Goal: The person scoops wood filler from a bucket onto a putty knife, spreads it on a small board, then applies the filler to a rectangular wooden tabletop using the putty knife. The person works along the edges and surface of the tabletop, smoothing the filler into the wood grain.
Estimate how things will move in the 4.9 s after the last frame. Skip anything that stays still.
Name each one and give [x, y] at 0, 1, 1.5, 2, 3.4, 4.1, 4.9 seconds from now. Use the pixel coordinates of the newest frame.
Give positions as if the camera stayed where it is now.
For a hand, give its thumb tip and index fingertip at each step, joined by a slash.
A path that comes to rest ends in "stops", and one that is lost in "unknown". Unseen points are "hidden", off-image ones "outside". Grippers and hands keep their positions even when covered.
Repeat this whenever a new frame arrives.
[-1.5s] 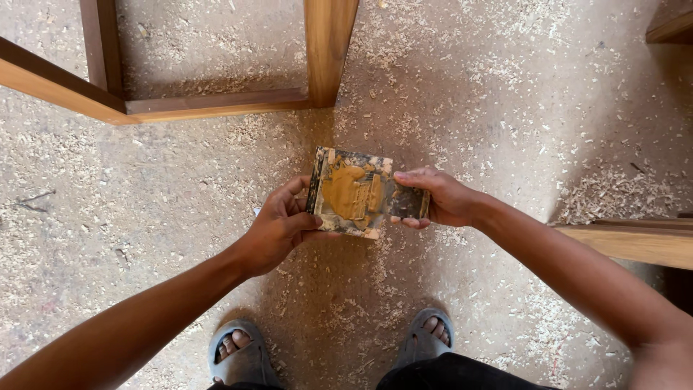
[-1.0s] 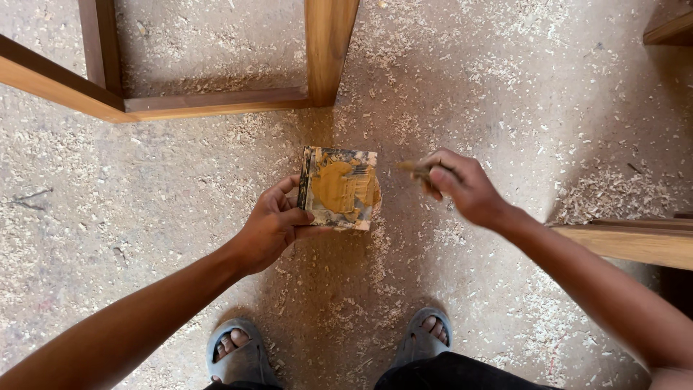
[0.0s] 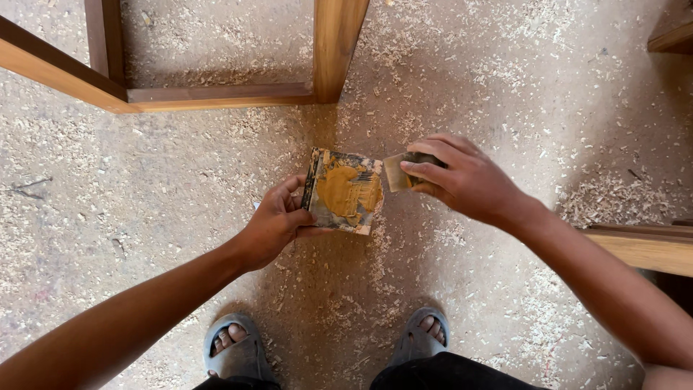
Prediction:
small square board with filler: [342, 192] [347, 189] [343, 186] [349, 188] [347, 184] [344, 181] [339, 177]
putty knife: [410, 171] [383, 200] [394, 191] [408, 195] [382, 193] [389, 188] [409, 168]
right hand: [412, 196]/[402, 169] [381, 225]/[379, 196] [397, 207]/[395, 193] [411, 168]/[404, 196] [388, 221]/[380, 186] [400, 197]/[393, 182] [422, 173]/[406, 165]

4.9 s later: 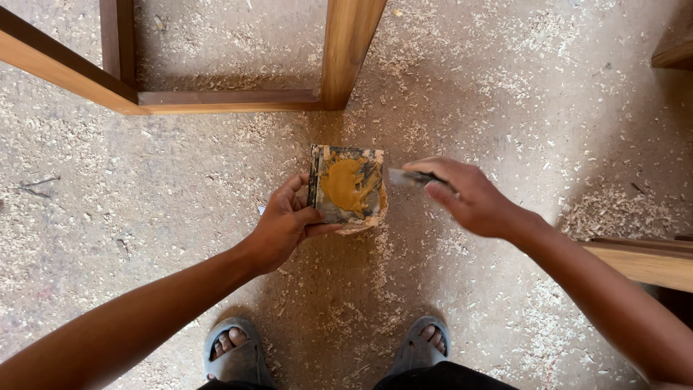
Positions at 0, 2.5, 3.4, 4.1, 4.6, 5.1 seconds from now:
small square board with filler: [345, 185] hidden hidden hidden [342, 144] [334, 137]
putty knife: [415, 178] hidden hidden hidden [391, 160] [411, 147]
left hand: [320, 212]/[327, 179] [311, 179]/[309, 169] unknown

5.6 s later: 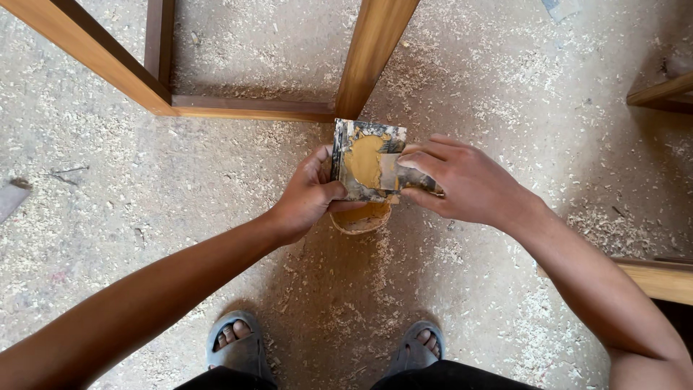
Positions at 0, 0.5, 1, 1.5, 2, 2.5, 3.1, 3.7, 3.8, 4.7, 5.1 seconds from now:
small square board with filler: [368, 161] [367, 161] [364, 159] [360, 160] [345, 157] [400, 147] outside hidden hidden hidden hidden
putty knife: [407, 174] [405, 177] [402, 177] [393, 179] [441, 169] [494, 163] hidden hidden hidden hidden hidden
left hand: [346, 188]/[352, 156] [344, 187]/[352, 155] [342, 188]/[349, 152] [337, 187]/[342, 153] [323, 185]/[322, 144] [375, 170]/[377, 116] unknown
right hand: [405, 194]/[404, 164] [404, 199]/[401, 168] [401, 199]/[398, 171] [394, 202]/[391, 175] [450, 148]/[429, 166] [520, 153]/[478, 156] unknown

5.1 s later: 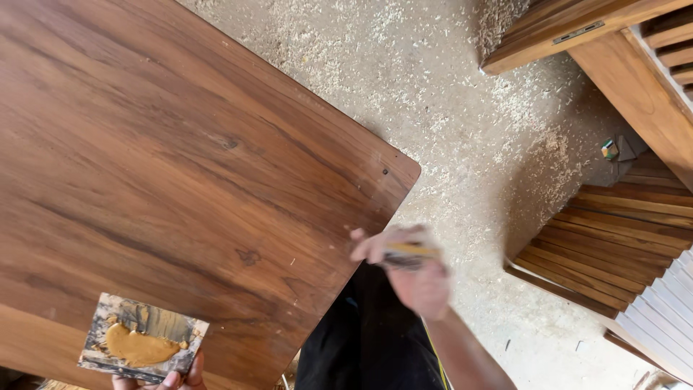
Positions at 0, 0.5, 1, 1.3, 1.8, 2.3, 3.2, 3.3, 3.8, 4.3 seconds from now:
small square board with filler: [144, 339] [163, 338] [186, 322] [188, 319] [191, 318] [198, 309] [201, 300] stops
putty knife: [407, 256] [438, 170] [433, 191] [409, 190] [405, 184] [401, 181] [402, 168] [405, 170] [393, 171] [427, 183]
left hand: [175, 365]/[120, 332] [199, 362]/[146, 337] [209, 358]/[167, 328] [212, 354]/[170, 324] [212, 352]/[178, 326] [217, 344]/[182, 320] [218, 334]/[189, 313] [219, 334]/[190, 314] [218, 335]/[190, 314] [220, 329]/[193, 309]
right hand: [444, 262]/[393, 250] [478, 171]/[435, 152] [436, 206]/[429, 185] [397, 206]/[412, 176] [399, 208]/[410, 181] [394, 205]/[402, 180] [396, 187]/[406, 161] [398, 189]/[406, 164] [386, 191]/[392, 164] [419, 201]/[426, 175]

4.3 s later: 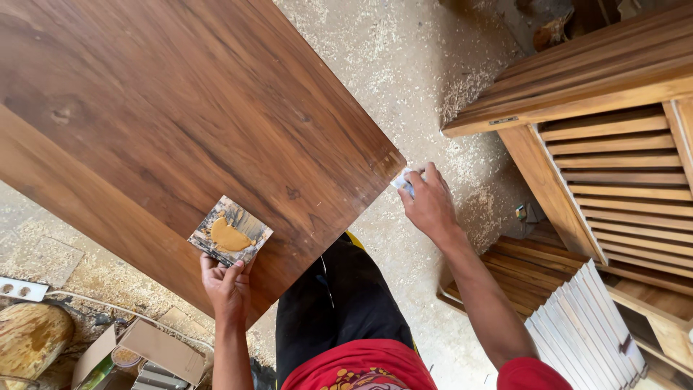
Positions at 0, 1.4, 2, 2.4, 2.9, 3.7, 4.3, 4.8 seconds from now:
small square board with filler: [230, 233] [181, 339] [44, 388] outside [109, 239] [209, 161] stops
putty knife: [406, 182] [404, 207] [315, 202] [260, 261] [299, 199] [398, 182] [392, 181] [400, 187]
left hand: [239, 260]/[218, 243] [213, 364]/[168, 346] outside/[40, 387] [17, 347]/outside [110, 285]/[91, 239] [205, 192]/[199, 159] stops
right hand: [399, 192]/[406, 177] [418, 192]/[395, 200] [310, 199]/[311, 183] [253, 259]/[251, 247] [291, 196]/[290, 187] [387, 196]/[399, 174] [383, 194]/[393, 174] [389, 202]/[400, 181]

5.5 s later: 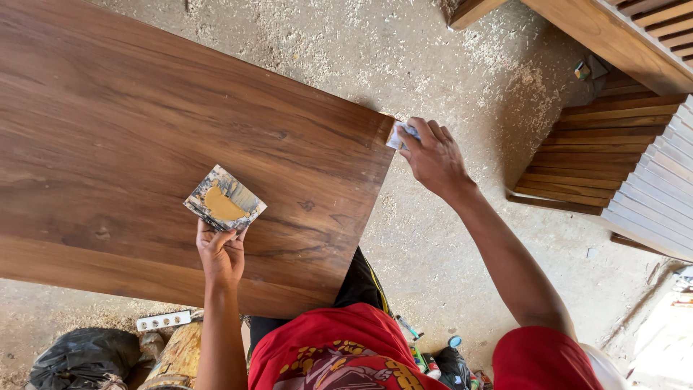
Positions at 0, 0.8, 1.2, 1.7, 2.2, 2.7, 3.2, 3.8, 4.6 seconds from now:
small square board with filler: [224, 202] [230, 201] [235, 203] [239, 200] [239, 200] [240, 199] [243, 197] [242, 193] [218, 218]
putty knife: [402, 136] [378, 143] [378, 144] [382, 135] [377, 159] [377, 137] [390, 137] [380, 142] [375, 173]
left hand: [234, 228]/[216, 204] [236, 229]/[220, 200] [239, 231]/[225, 201] [243, 230]/[228, 200] [244, 229]/[229, 199] [244, 228]/[230, 198] [246, 226]/[231, 195] [245, 221]/[230, 189] [226, 244]/[207, 218]
right hand: [399, 155]/[400, 130] [365, 144]/[382, 134] [365, 147]/[377, 140] [374, 136]/[385, 136] [370, 161]/[379, 161] [371, 141]/[378, 144] [385, 141]/[396, 137] [374, 150]/[384, 144] [373, 166]/[364, 155]

